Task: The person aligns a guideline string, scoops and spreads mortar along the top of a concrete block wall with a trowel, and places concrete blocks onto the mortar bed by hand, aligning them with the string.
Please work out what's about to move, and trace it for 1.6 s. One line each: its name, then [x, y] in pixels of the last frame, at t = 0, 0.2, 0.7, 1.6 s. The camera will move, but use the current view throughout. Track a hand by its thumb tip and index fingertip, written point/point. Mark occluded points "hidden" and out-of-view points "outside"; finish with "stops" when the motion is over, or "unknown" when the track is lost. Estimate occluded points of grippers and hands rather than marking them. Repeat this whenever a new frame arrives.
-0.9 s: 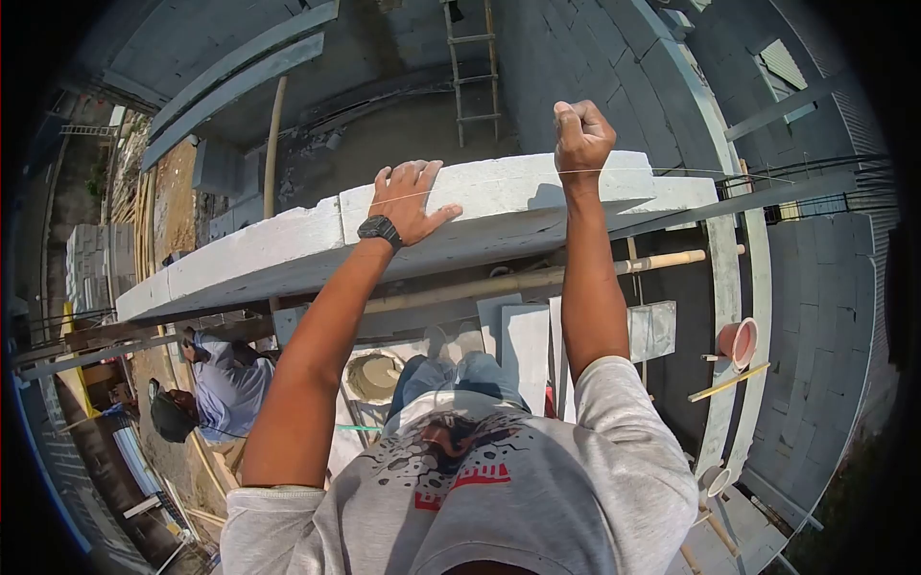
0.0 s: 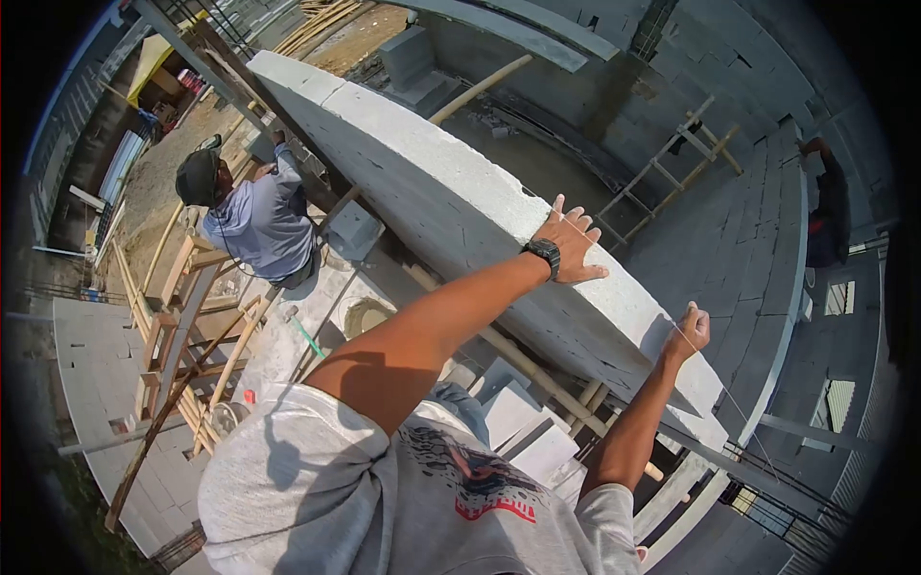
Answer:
thin white guideline string: [679, 331] [651, 298] [627, 266] [542, 164]
left hand: [602, 271]/[593, 230] [602, 271]/[591, 229] [597, 273]/[587, 234] [332, 392]/[320, 393]
right hand: [694, 303]/[687, 321] [674, 256]/[669, 278] [628, 259]/[625, 275] [482, 269]/[488, 273]

